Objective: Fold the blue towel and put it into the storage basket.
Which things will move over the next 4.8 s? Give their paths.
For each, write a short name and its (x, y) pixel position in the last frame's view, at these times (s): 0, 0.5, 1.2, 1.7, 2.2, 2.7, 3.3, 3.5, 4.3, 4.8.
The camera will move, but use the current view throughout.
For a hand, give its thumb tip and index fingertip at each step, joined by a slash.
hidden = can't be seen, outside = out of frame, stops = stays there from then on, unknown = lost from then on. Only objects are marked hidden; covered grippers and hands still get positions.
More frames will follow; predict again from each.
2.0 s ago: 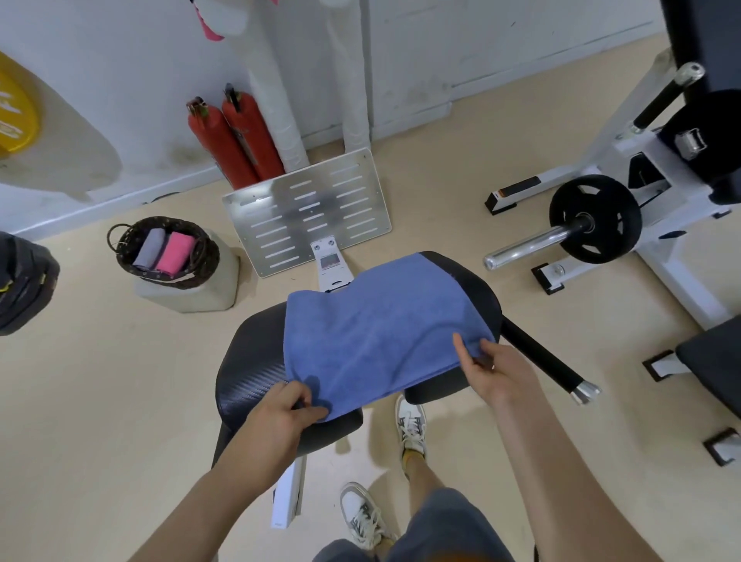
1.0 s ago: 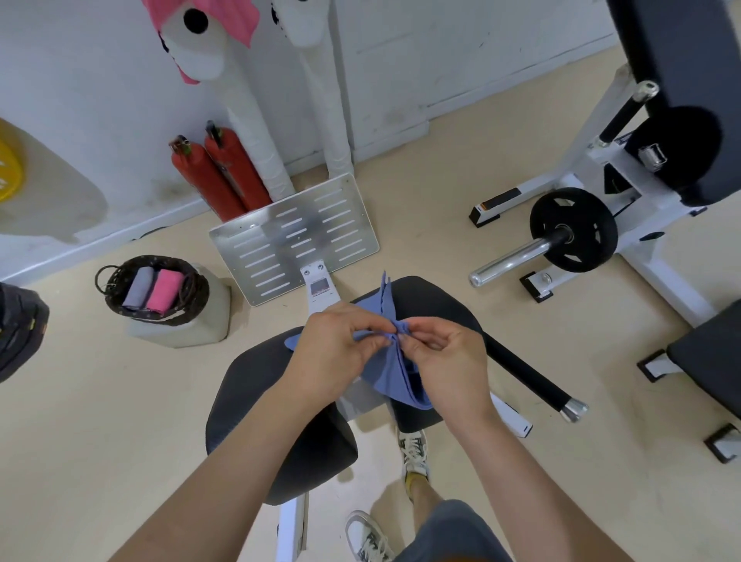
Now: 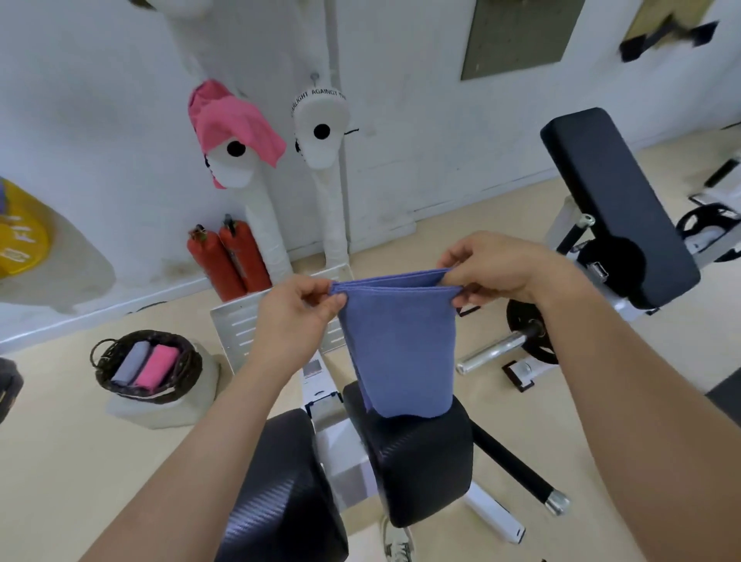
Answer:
blue towel: (401, 344) (390, 281) (414, 417) (430, 453) (426, 439) (421, 434) (420, 429) (421, 430) (409, 389) (415, 388)
left hand: (341, 289)/(339, 286) (365, 313)/(364, 310) (400, 496)/(402, 483) (413, 540)/(419, 538) (368, 433)/(377, 431) (375, 383)/(371, 400) (365, 389)/(371, 387) (375, 392)/(376, 392) (348, 348)/(356, 336) (357, 336)/(363, 323)
right hand: (443, 285)/(434, 279) (456, 288)/(444, 280) (476, 454)/(472, 452) (507, 528)/(501, 525) (455, 403)/(443, 405) (375, 384)/(370, 384) (412, 378)/(413, 378) (417, 377)/(413, 375) (407, 327)/(396, 326) (423, 322)/(413, 317)

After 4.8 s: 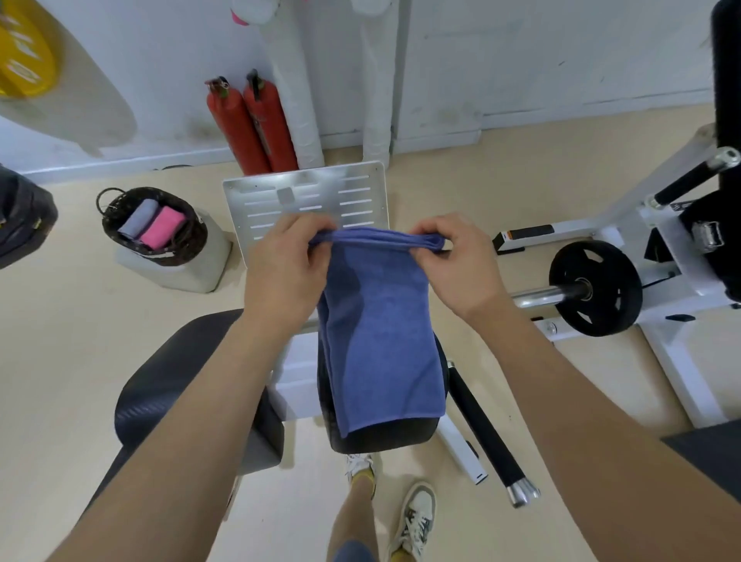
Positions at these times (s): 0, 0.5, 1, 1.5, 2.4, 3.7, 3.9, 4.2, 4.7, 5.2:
blue towel: (380, 328) (386, 380) (386, 359) (402, 356) (456, 339) (384, 333) (388, 332) (386, 350) (374, 338) (378, 374)
left hand: (319, 242)/(332, 226) (358, 455)/(363, 441) (406, 420)/(411, 396) (419, 401)/(422, 382) (447, 401)/(446, 380) (355, 390)/(368, 357) (382, 383)/(388, 351) (344, 369)/(386, 361) (376, 408)/(371, 361) (369, 430)/(371, 404)
right hand: (419, 246)/(406, 235) (430, 434)/(425, 413) (455, 414)/(461, 399) (435, 406)/(438, 409) (448, 367)/(453, 357) (433, 386)/(416, 369) (422, 390)/(403, 362) (416, 393)/(388, 348) (407, 370)/(396, 365) (422, 419)/(410, 414)

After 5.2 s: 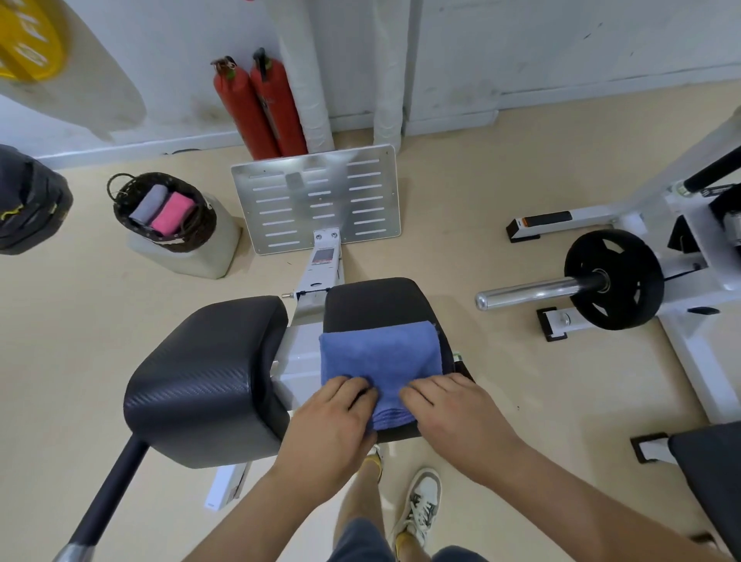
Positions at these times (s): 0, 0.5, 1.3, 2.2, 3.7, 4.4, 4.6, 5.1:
blue towel: (382, 369) (382, 357) (387, 346) (372, 291) hidden outside outside outside
left hand: (371, 425)/(374, 399) (371, 359)/(368, 352) (373, 352)/(380, 340) (377, 295)/(366, 275) unknown
right hand: (426, 416)/(413, 409) (412, 339)/(408, 334) (394, 323)/(406, 327) (394, 303)/(400, 261) unknown

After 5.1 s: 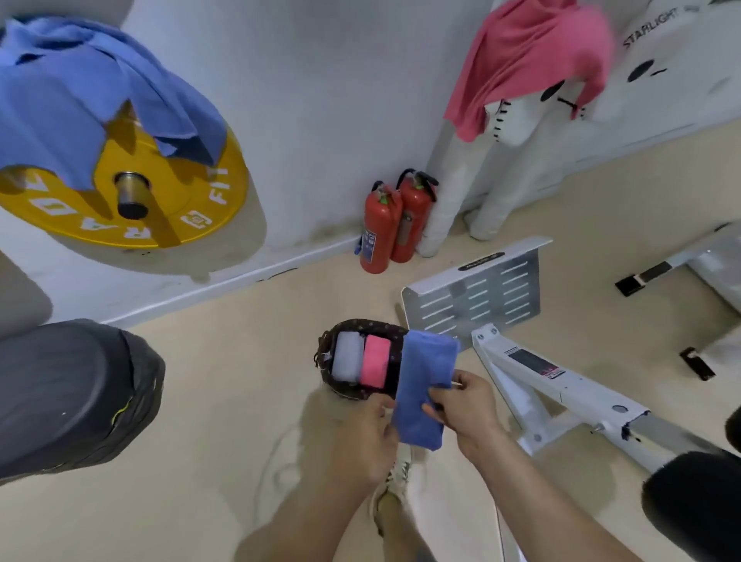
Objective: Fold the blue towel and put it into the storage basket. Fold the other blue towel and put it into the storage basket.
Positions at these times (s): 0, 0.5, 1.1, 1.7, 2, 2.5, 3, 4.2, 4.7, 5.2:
blue towel: (425, 387) (395, 358) (399, 354) (395, 357) (398, 358) (397, 365) stops
blue towel: (98, 95) (98, 95) (98, 95) (98, 95) (98, 95) (98, 95) (98, 95) (135, 144) (83, 191) (138, 251)
left hand: (398, 435)/(402, 421) (377, 368)/(382, 347) (389, 372)/(395, 352) (370, 374)/(375, 358) (359, 372)/(360, 361) (362, 302)/(373, 297) (125, 105)/(149, 70) outside/(22, 55) outside outside
right hand: (435, 409)/(432, 401) (401, 359)/(400, 358) (403, 358)/(410, 353) (395, 357)/(394, 339) (389, 362)/(391, 345) (396, 290)/(386, 278) (246, 69)/(224, 52) (39, 52)/(39, 26) outside outside

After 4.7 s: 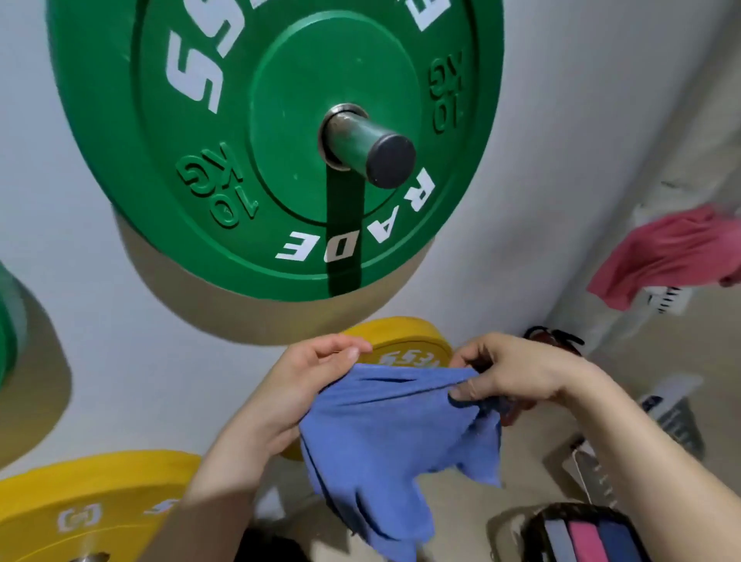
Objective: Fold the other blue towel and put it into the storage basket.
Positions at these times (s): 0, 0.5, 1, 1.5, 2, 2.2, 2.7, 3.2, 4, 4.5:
blue towel: (394, 446) (544, 549) outside hidden hidden hidden hidden outside outside outside
left hand: (366, 353)/(372, 351) (538, 542)/(517, 547) unknown
right hand: (444, 393)/(446, 386) outside unknown

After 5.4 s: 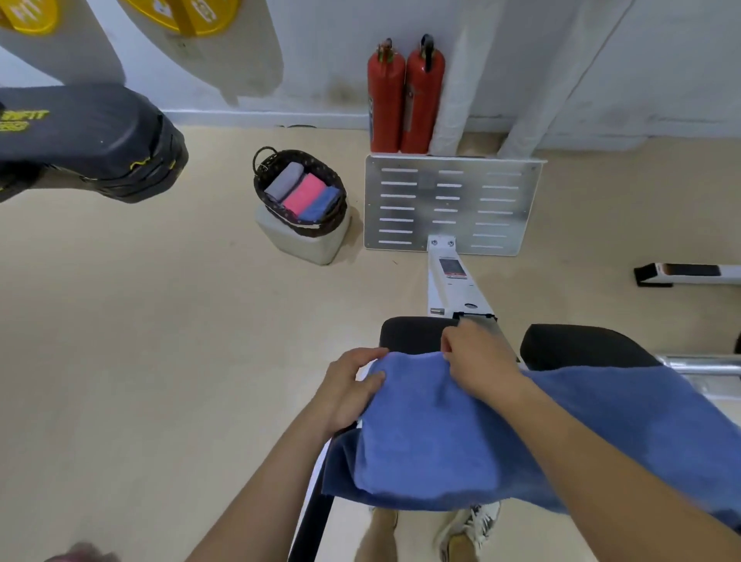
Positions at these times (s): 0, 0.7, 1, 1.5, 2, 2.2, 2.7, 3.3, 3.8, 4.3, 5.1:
blue towel: (533, 435) (508, 428) (498, 428) (503, 433) (518, 445) (545, 455) (548, 455) (598, 469) (685, 476) (674, 463) (657, 455)
left hand: (381, 369)/(387, 353) (340, 358)/(339, 345) (323, 448)/(315, 474) (317, 477)/(314, 480) (341, 504)/(343, 514) (340, 466)/(352, 470) (362, 406)/(364, 397) (440, 304)/(454, 290) (679, 348)/(680, 356) (685, 378)/(682, 384) (677, 374)/(689, 381)
right hand: (458, 352)/(450, 355) (405, 398)/(397, 369) (360, 487)/(340, 471) (337, 555)/(328, 475) (338, 538)/(326, 473) (370, 510)/(364, 467) (420, 525)/(423, 558) (597, 558)/(570, 547) outside (730, 407)/(705, 393) (678, 378)/(679, 396)

